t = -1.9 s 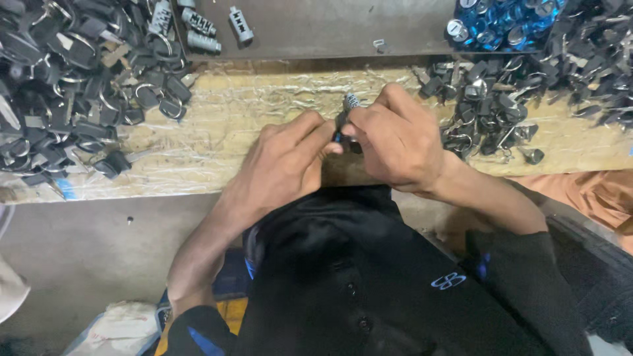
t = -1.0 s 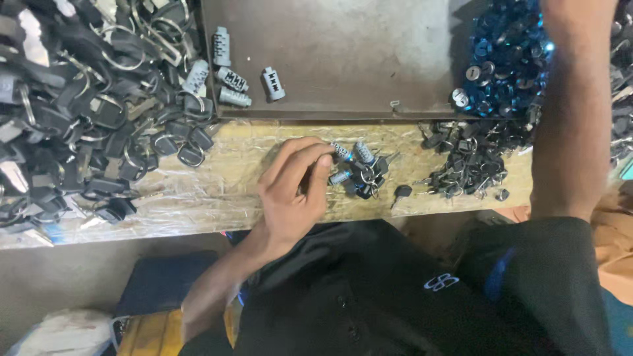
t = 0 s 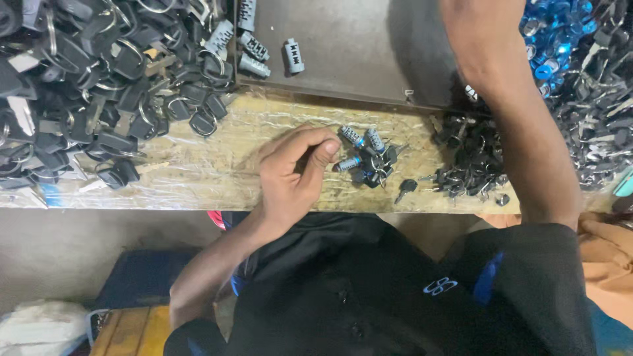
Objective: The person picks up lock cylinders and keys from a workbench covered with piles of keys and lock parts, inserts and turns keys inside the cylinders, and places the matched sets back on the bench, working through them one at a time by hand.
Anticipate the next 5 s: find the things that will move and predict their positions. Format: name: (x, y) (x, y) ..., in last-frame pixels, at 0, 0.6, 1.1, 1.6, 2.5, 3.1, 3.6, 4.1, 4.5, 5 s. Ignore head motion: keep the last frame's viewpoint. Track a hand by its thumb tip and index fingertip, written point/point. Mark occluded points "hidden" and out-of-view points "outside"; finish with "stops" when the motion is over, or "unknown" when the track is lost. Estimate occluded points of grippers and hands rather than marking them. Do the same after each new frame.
left hand: (336, 143)/(333, 141) (333, 145)/(339, 150) (341, 134)/(342, 133) (342, 135)/(340, 137) (375, 170)/(371, 166) (343, 138)/(341, 141) (329, 127)/(335, 132) (364, 167)/(374, 161) (361, 162)/(365, 160) (321, 139)/(326, 139)
right hand: (448, 6)/(447, 4) (468, 46)/(464, 62) unknown

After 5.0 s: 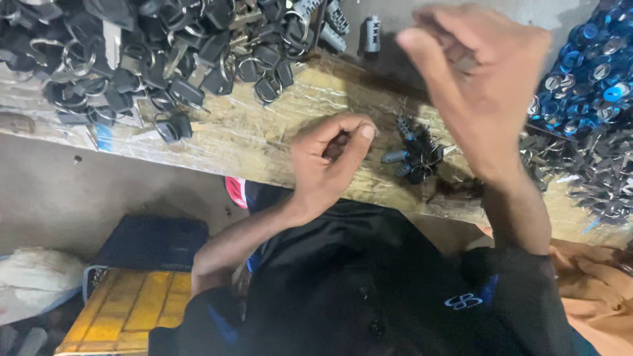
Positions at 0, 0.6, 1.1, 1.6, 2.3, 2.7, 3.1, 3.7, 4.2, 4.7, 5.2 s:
bunch of black keys with lock cylinders: (417, 154) (417, 154) (417, 154) (417, 154) (417, 154) (417, 154) (417, 154) (417, 154) (417, 154) (443, 157) (426, 155)
grey lock cylinder: (373, 35) (439, 167) (431, 181) (430, 179) (377, 145) (388, 146) (383, 136) (397, 223) (375, 183) (404, 161) (395, 142)
blue lock cap: hidden hidden hidden hidden hidden hidden hidden (396, 225) (373, 184) (404, 162) (393, 139)
left hand: (369, 129)/(374, 130) (414, 164)/(425, 175) (421, 175)/(418, 181) (423, 170)/(420, 168) (370, 146)/(369, 137) (383, 150)/(381, 142) (376, 139)/(378, 131) (397, 230)/(394, 210) (380, 184)/(379, 171) (402, 164)/(409, 153) (394, 145)/(398, 136)
right hand: (404, 49)/(409, 23) (439, 166)/(452, 155) (416, 183)/(441, 170) (410, 180)/(435, 172) (566, 68)/(569, 68) (510, 82)/(509, 43) (510, 77)/(500, 45) (386, 232)/(405, 213) (439, 177)/(441, 162) (445, 173)/(463, 172) (421, 162)/(432, 146)

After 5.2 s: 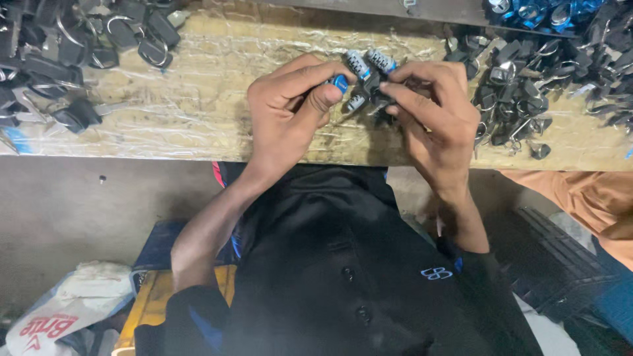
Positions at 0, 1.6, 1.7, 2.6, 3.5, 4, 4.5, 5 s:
bunch of black keys with lock cylinders: (374, 91) (365, 55) stops
left hand: (340, 90)/(348, 79) (345, 83)/(345, 69) (361, 97)/(366, 75) (317, 84)/(317, 79) (361, 109)/(356, 107) (308, 68)/(312, 71) (314, 69)/(316, 72) (304, 63)/(308, 70)

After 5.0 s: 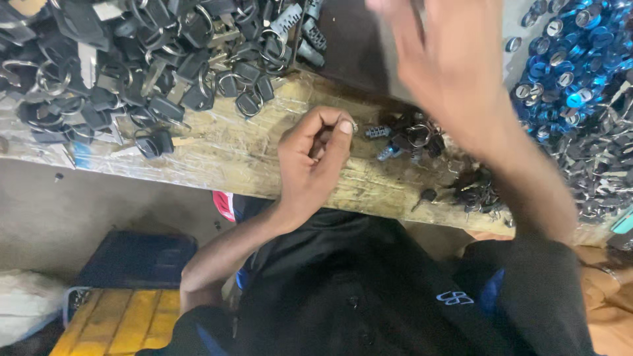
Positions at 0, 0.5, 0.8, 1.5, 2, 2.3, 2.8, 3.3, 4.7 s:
grey lock cylinder: (315, 7) hidden hidden hidden hidden hidden hidden hidden (416, 180)
left hand: (349, 127)/(351, 133) (379, 169)/(386, 167) (377, 174)/(384, 169) (381, 165)/(384, 163) (380, 167)/(380, 167) (373, 169)/(377, 168) (368, 153)/(374, 148) (324, 138)/(327, 145) (403, 170)/(404, 173)

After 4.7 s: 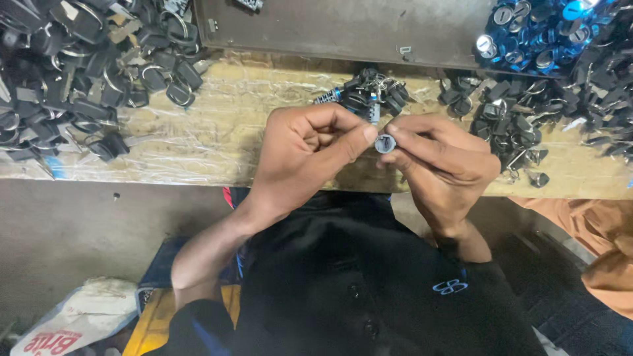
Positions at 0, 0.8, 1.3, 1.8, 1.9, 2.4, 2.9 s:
grey lock cylinder: (385, 143) (368, 147) (318, 124) (320, 129) (339, 145) (361, 207) (333, 160)
blue lock cap: hidden hidden hidden hidden (440, 54) (365, 207) (339, 160)
left hand: (367, 135)/(372, 139) (367, 152)/(367, 143) (315, 126)/(306, 117) (319, 129)/(315, 121) (336, 150)/(333, 141) (355, 209)/(354, 192) (344, 167)/(341, 147)
right hand: (387, 148)/(393, 128) (361, 163)/(381, 152) (478, 10)/(485, 4) (459, 19)/(458, 14) (456, 74)/(454, 74) (362, 215)/(371, 196) (397, 161)/(392, 155)

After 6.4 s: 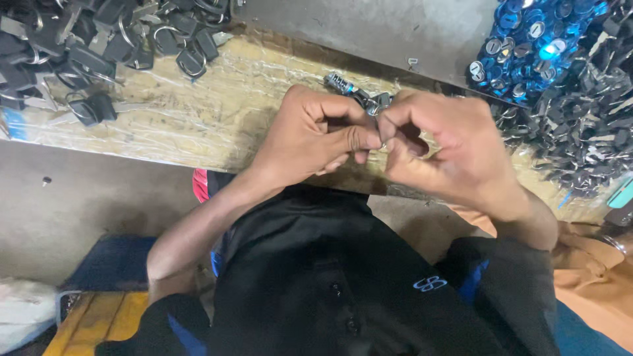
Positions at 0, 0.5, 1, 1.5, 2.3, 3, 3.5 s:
left hand: (375, 135)/(374, 138) (342, 97)/(342, 92) (324, 94)/(325, 98) (379, 115)/(383, 112) (365, 139)/(364, 138) (338, 118)/(332, 114) (340, 119)/(336, 115)

